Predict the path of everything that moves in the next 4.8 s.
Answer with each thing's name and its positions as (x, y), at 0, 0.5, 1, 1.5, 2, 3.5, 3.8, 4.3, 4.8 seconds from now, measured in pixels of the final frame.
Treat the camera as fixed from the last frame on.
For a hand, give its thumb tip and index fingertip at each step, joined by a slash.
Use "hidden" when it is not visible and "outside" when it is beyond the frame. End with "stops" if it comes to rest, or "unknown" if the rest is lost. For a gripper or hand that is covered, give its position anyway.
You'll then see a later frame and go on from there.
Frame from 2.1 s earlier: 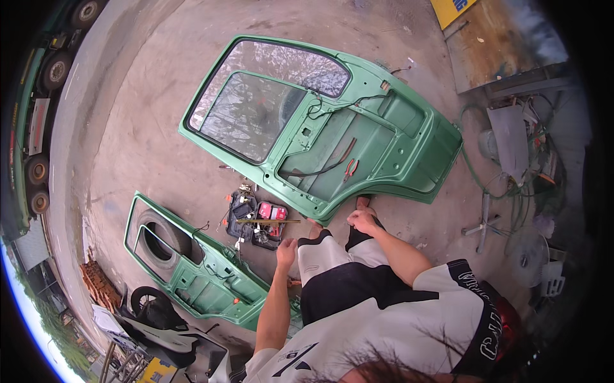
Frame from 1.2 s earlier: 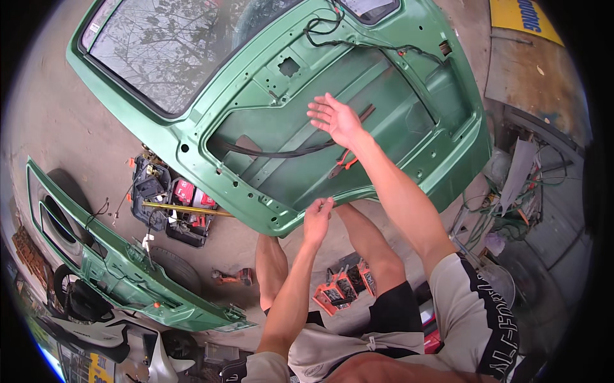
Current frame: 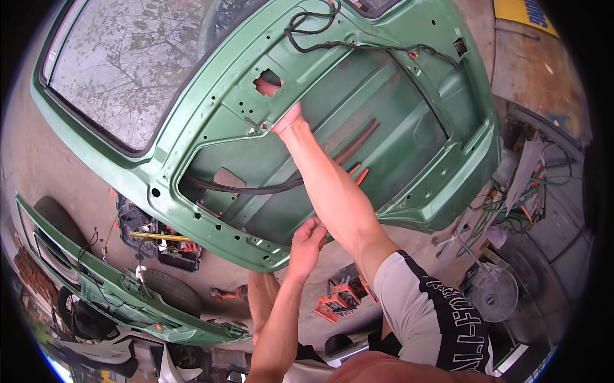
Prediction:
door window glass with silver rail: (163, 57) (163, 65) (161, 75) (157, 78) (162, 76) (173, 60) (171, 68) (157, 94) (156, 105)
long black rubber seal strip: (286, 186) (286, 186) (286, 186) (286, 186) (286, 186) (286, 186) (286, 186) (279, 197) (274, 245)
left hand: (325, 222)/(331, 224) (336, 230)/(337, 226) (335, 223)/(337, 226) (328, 223)/(332, 226) (270, 205)/(277, 204) (256, 148)/(268, 155) (260, 149)/(273, 156) (303, 169)/(297, 175) (321, 237)/(310, 234)
right hand: (285, 74)/(252, 74) (301, 76)/(270, 73) (321, 78)/(275, 70) (328, 84)/(274, 82) (327, 85)/(294, 99) (327, 87)/(332, 99) (329, 89)/(333, 101) (332, 89)/(333, 102) (275, 168)/(280, 170)

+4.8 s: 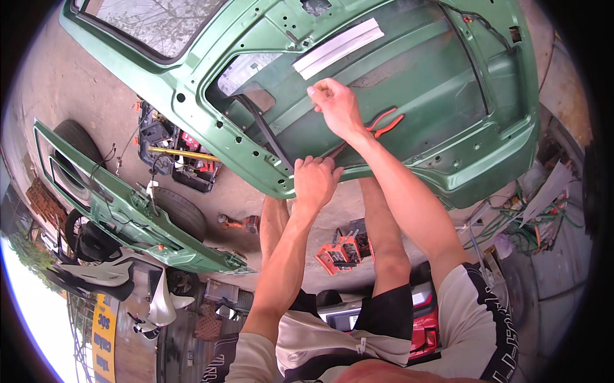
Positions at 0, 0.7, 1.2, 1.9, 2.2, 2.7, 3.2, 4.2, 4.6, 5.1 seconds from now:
door window glass with silver rail: (197, 14) (197, 14) (197, 14) (256, 67) (258, 66) (267, 65) (278, 62) (327, 54) (325, 54) (343, 46)
long black rubber seal strip: (293, 169) (300, 161) (353, 174) stops
left hand: (342, 173)/(331, 168) (355, 209)/(356, 198) (341, 147)/(347, 144) (298, 68)/(300, 78) (298, 70)/(300, 78) (302, 77)/(306, 86) (309, 84)/(312, 93) (360, 125)/(360, 132) (336, 129)/(338, 130) (307, 136)/(314, 132)
right hand: (309, 90)/(314, 94) (252, 125)/(252, 129) (372, 46)/(381, 49) (366, 34)/(368, 41) (369, 36)/(374, 49) (372, 42)/(372, 52) (377, 51)/(379, 62) (409, 92)/(399, 91) (417, 96)/(404, 93) (427, 107)/(417, 104)

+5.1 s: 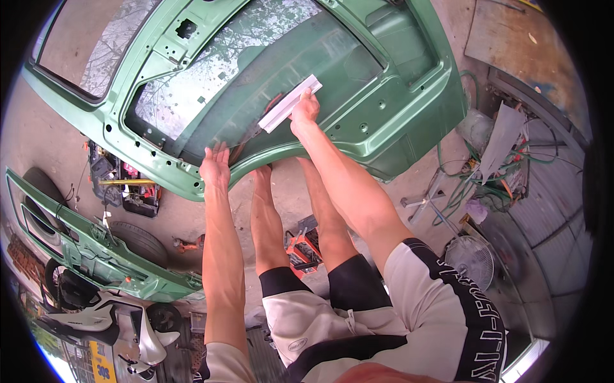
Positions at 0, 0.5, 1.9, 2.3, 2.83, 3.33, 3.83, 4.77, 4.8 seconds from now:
door window glass with silver rail: (213, 62) (205, 69) (207, 74) (204, 82) (206, 84) (207, 84) stops
left hand: (206, 148)/(214, 144) (206, 158)/(211, 155) (224, 154)/(233, 159) (248, 153)/(259, 153) (205, 165)/(211, 165) (213, 163)/(218, 161) stops
right hand: (308, 88)/(300, 90) (302, 96)/(291, 100) (310, 100)/(304, 101) (309, 100)/(304, 101) (307, 99)/(301, 104) (305, 101)/(301, 109) (304, 108)/(306, 115) stops

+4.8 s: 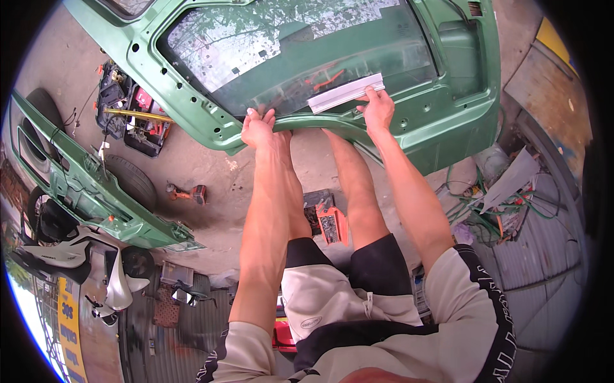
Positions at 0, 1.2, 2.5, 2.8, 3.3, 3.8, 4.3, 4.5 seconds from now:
door window glass with silver rail: (283, 29) (285, 17) (296, 19) (297, 19) (285, 17) (281, 22) (283, 26) (280, 27)
left hand: (251, 111)/(254, 111) (248, 123)/(250, 122) (189, 102)/(191, 103) (181, 9)/(177, 2) outside outside outside outside
right hand: (369, 87)/(365, 94) (367, 89)/(362, 101) (362, 90)/(360, 97) (363, 96)/(367, 100) (333, 105)/(340, 106) (336, 103)/(337, 104) (348, 104)/(340, 107) (339, 102)/(336, 108)

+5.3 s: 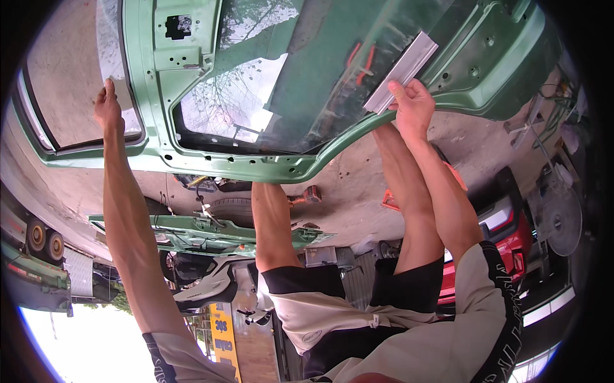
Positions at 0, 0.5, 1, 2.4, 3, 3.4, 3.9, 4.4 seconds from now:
door window glass with silver rail: (264, 48) (264, 47) (267, 43) (266, 40) (270, 46) (268, 40) stops
left hand: (111, 79)/(113, 86) (117, 85)/(115, 87) (130, 108)/(122, 111) (128, 113)/(117, 123) (127, 113)/(121, 118) (131, 110)/(120, 119) (126, 110)/(118, 119) (125, 115)/(119, 116)
right hand: (390, 81)/(394, 89) (389, 86)/(392, 80) (393, 92)/(395, 85) (388, 100)/(384, 107) (393, 100)/(388, 104) (405, 99)/(411, 94) (410, 77)/(421, 74) (412, 77)/(419, 82)

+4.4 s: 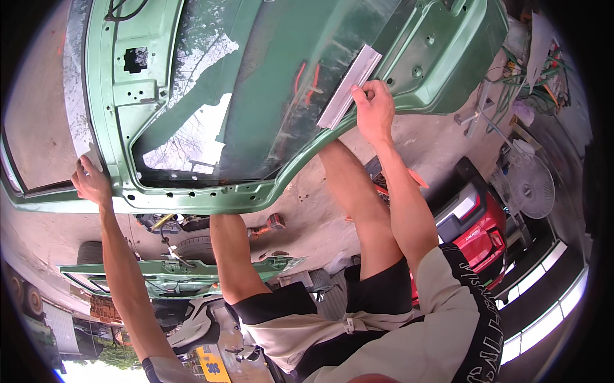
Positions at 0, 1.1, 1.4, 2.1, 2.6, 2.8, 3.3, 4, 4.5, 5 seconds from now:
door window glass with silver rail: (219, 72) (222, 79) (220, 69) (230, 59) (216, 81) (220, 85) (222, 87) (210, 75) (216, 63) (210, 68)
left hand: (85, 157)/(79, 159) (87, 156)/(84, 156) (87, 157)/(80, 161) (90, 150)/(81, 159) (88, 153)/(82, 161) (88, 154)/(84, 161) (90, 152)/(86, 160) (91, 155)/(87, 160) (94, 138)/(82, 140) (108, 113)/(87, 115)
right hand: (354, 90)/(362, 93) (366, 83)/(374, 89) (361, 83)/(367, 91) (378, 40)/(377, 45) (364, 50)/(368, 57) (367, 50)/(369, 54) (370, 44)/(371, 51) (371, 51)/(374, 56) (357, 54)/(374, 49) (360, 56)/(372, 51)

